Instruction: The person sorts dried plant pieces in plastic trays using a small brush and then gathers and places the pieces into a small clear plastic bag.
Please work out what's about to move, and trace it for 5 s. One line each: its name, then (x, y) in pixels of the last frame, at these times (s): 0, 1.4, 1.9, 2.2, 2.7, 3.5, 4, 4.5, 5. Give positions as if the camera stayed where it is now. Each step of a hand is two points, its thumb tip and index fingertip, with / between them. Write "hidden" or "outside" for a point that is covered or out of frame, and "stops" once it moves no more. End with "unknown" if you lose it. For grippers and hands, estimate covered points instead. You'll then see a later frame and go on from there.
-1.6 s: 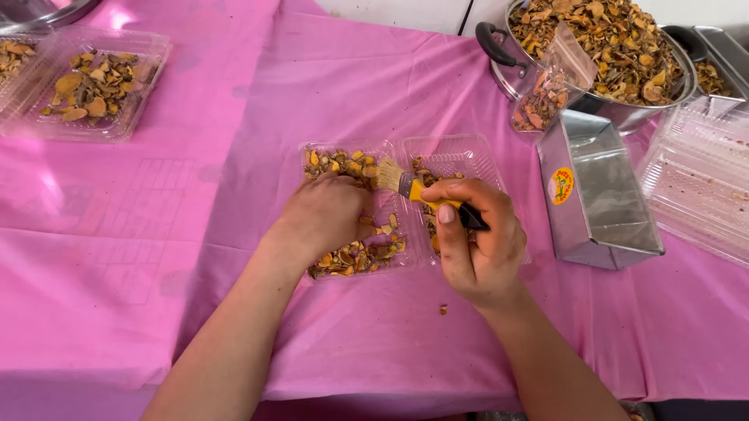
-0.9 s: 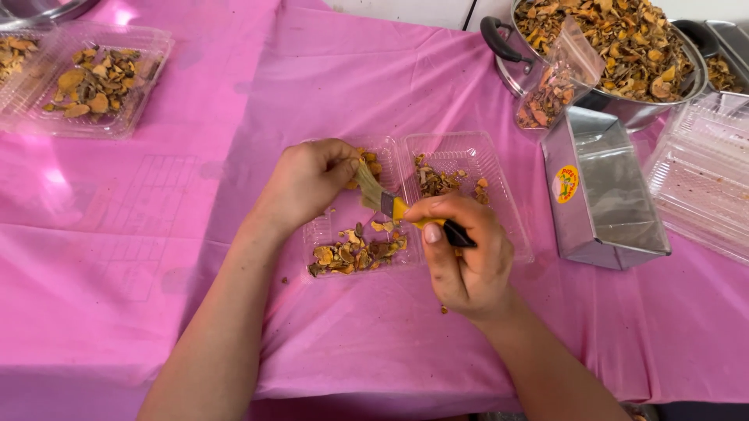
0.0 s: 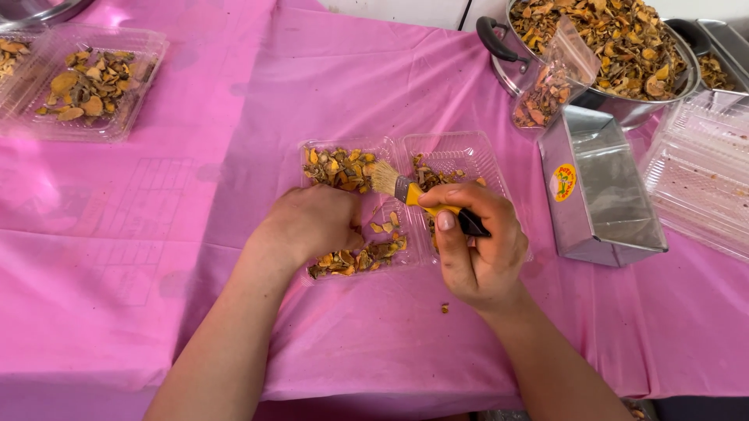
small brush with yellow and black handle: (421, 198) (414, 203) (418, 201) (416, 202) (393, 215) (420, 192) (419, 197) (414, 219) (420, 201)
left hand: (357, 242)/(351, 238) (345, 171)/(345, 164) (353, 233)/(348, 237) (347, 227)/(348, 235) (338, 165)/(342, 168) (378, 217)/(375, 206) (363, 217)/(365, 215) (351, 182)/(358, 179) (348, 164)/(354, 156)
right hand: (448, 212)/(451, 196) (443, 211)/(446, 195) (448, 213)/(451, 197) (445, 210)/(448, 194) (419, 228)/(421, 211) (449, 205)/(450, 188) (447, 211)/(451, 193) (444, 225)/(448, 207) (452, 218)/(454, 201)

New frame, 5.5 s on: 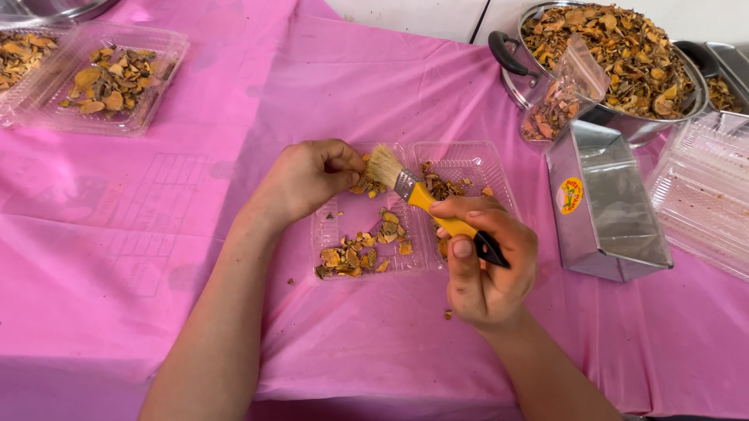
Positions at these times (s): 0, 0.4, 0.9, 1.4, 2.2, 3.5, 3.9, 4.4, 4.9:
small brush with yellow and black handle: (429, 203) (431, 213) (451, 194) (435, 202) (444, 201) (438, 203) (423, 208) (428, 214) (430, 213)
left hand: (356, 182)/(364, 170) (349, 151)/(351, 132) (393, 247)/(395, 212) (369, 210)/(377, 210) (361, 163)/(371, 158) (383, 224)/(382, 222) (359, 177)/(369, 176) (356, 162)/(364, 138) (376, 238)/(372, 242)
right hand: (460, 237)/(465, 218) (450, 230)/(452, 210) (479, 209)/(484, 189) (464, 218)/(469, 199) (471, 219)/(475, 201) (469, 219)/(470, 202) (448, 234)/(453, 212) (458, 223)/(460, 206) (454, 224)/(461, 206)

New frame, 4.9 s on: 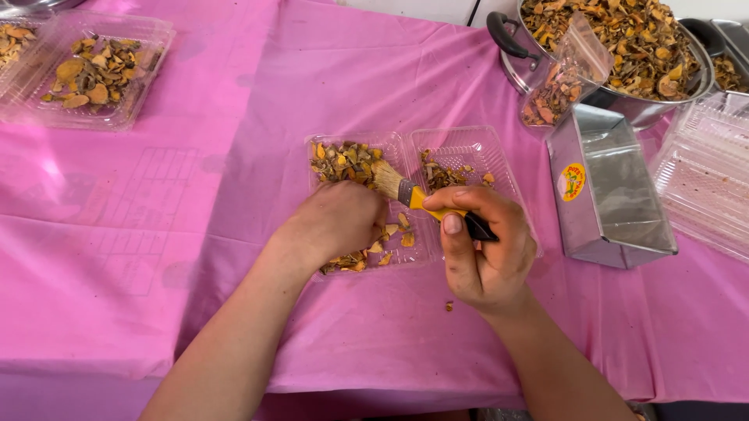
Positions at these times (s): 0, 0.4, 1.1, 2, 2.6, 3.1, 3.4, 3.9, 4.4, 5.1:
small brush with yellow and black handle: (427, 202) (428, 199) (427, 198) (427, 198) (418, 206) (409, 201) (424, 191) (422, 192) (417, 195) (413, 201)
oval dried orange slice: hidden hidden hidden hidden hidden (351, 133) (352, 131) (357, 156) hidden hidden
left hand: (373, 230)/(369, 234) (369, 217)/(371, 217) (347, 147)/(351, 135) (353, 224)/(352, 228) (340, 149)/(350, 140) (348, 142)/(355, 114) (341, 136)/(346, 114) (340, 195)/(338, 195) (342, 148)/(341, 147) (365, 240)/(367, 239)
right hand: (452, 214)/(459, 194) (458, 212)/(462, 194) (453, 225)/(456, 204) (452, 221)/(453, 201) (445, 217)/(446, 200) (425, 214)/(424, 198) (444, 204)/(442, 184) (443, 201)/(441, 187) (433, 201)/(431, 188) (432, 207)/(430, 194)

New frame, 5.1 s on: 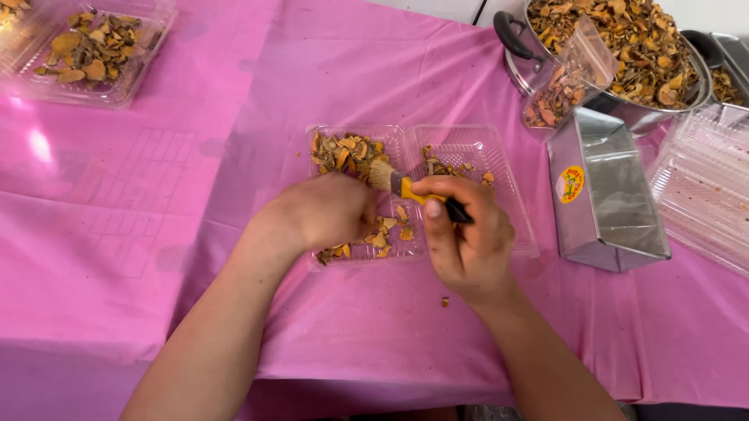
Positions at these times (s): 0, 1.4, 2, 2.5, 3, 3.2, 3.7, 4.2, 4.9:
small brush with yellow and black handle: (415, 192) (450, 176) (441, 193) (453, 183) (440, 172) (443, 171) (414, 187) stops
left hand: (363, 232)/(365, 231) (369, 145)/(377, 96) (334, 223)/(324, 229) (349, 153)/(360, 151) (339, 145)/(356, 141) (334, 142)/(350, 135) (345, 152)/(356, 118) (337, 137)/(346, 114) (369, 226)/(363, 222)
right hand: (434, 199)/(433, 186) (480, 184)/(475, 170) (457, 197)/(453, 184) (475, 199)/(470, 181) (460, 214)/(460, 196) (465, 220)/(464, 198) (442, 235)/(442, 213) (436, 212)/(433, 200) (435, 207)/(435, 195)

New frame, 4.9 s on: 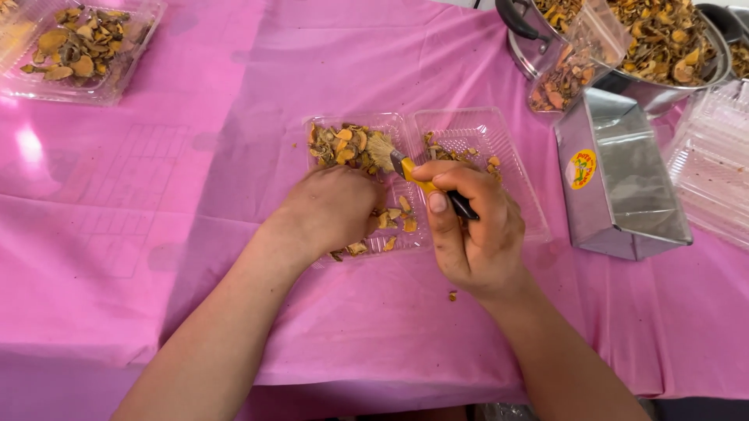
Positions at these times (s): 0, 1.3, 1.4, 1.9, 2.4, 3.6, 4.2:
small brush with yellow and black handle: (417, 174) (397, 192) (423, 180) (463, 150) (439, 173) (448, 174) (426, 181)
dried yellow slice: hidden (351, 113) (341, 108) (377, 116) hidden hidden hidden
left hand: (371, 219)/(364, 216) (345, 125)/(358, 115) (343, 121)/(356, 111) (368, 120)/(375, 115) (362, 185)/(356, 173) (377, 185)/(375, 189) (345, 133)/(352, 124)
right hand: (437, 194)/(437, 181) (424, 204)/(428, 196) (463, 200)/(459, 186) (493, 161)/(488, 152) (465, 177)/(462, 168) (482, 183)/(481, 170) (458, 187)/(457, 179)

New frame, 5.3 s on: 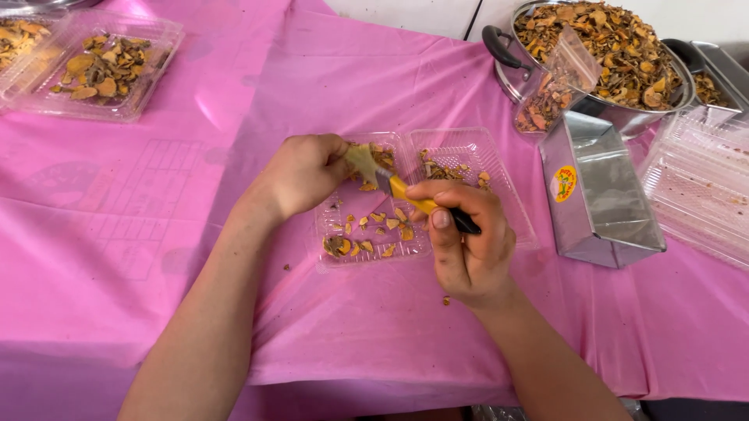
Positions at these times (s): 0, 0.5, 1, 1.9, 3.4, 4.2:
small brush with yellow and black handle: (407, 193) (445, 179) (436, 180) (418, 195) (432, 175) (422, 184)
left hand: (347, 169)/(347, 170) (341, 133)/(341, 129) (340, 249)/(335, 238) (347, 160)/(353, 158) (398, 250)/(392, 215) (376, 226)/(374, 230)
right hand: (441, 211)/(440, 202) (482, 192)/(477, 181) (462, 187)/(460, 181) (460, 204)/(451, 194) (462, 184)/(459, 179) (449, 192)/(448, 187)

